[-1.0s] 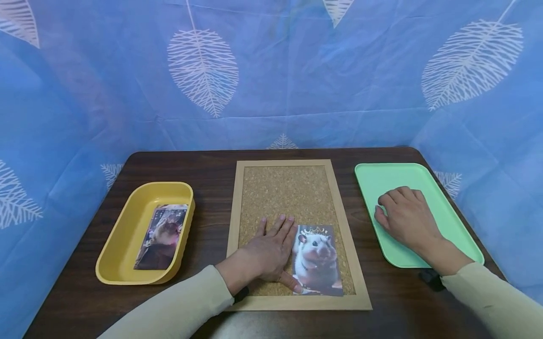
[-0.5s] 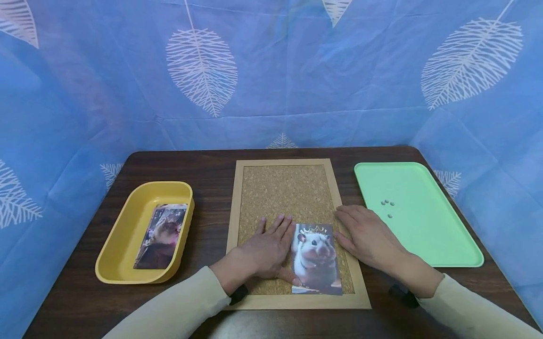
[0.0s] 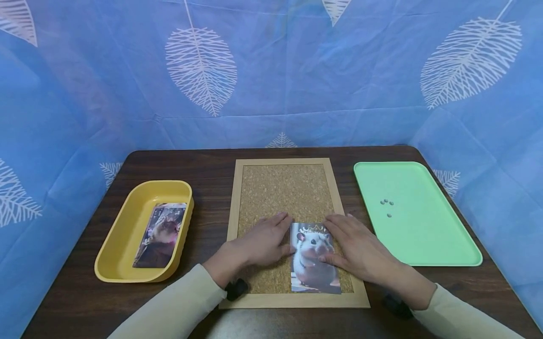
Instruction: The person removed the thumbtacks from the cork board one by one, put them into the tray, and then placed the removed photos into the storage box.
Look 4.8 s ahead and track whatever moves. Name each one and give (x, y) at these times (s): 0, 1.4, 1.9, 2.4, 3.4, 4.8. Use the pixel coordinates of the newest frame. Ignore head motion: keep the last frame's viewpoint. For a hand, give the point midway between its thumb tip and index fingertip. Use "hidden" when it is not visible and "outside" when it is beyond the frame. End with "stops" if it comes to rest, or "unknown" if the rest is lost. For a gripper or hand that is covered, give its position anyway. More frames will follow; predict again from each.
photo of white hamster with crown: (315, 258) (315, 258) (314, 257) (315, 258) (303, 249) (271, 221)
left hand: (300, 231) (293, 210) (299, 209) (307, 224) (303, 235) (266, 208)

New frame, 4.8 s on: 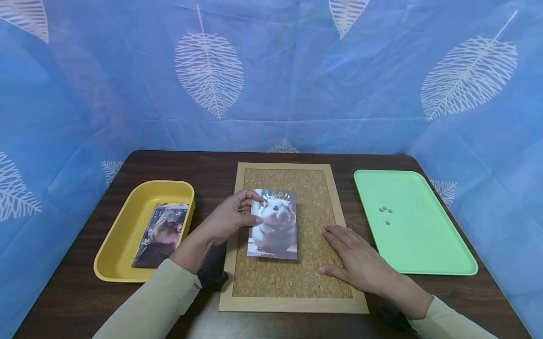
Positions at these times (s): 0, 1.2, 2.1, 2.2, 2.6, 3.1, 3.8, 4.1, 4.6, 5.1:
photo of white hamster with crown: (273, 224) (249, 216) (197, 213) (189, 214) (154, 217) (135, 225) (149, 232) (152, 233) (157, 233) (157, 236)
left hand: (269, 211) (244, 204) (193, 200) (185, 200) (152, 203) (136, 209) (152, 216) (157, 217) (157, 218) (148, 222)

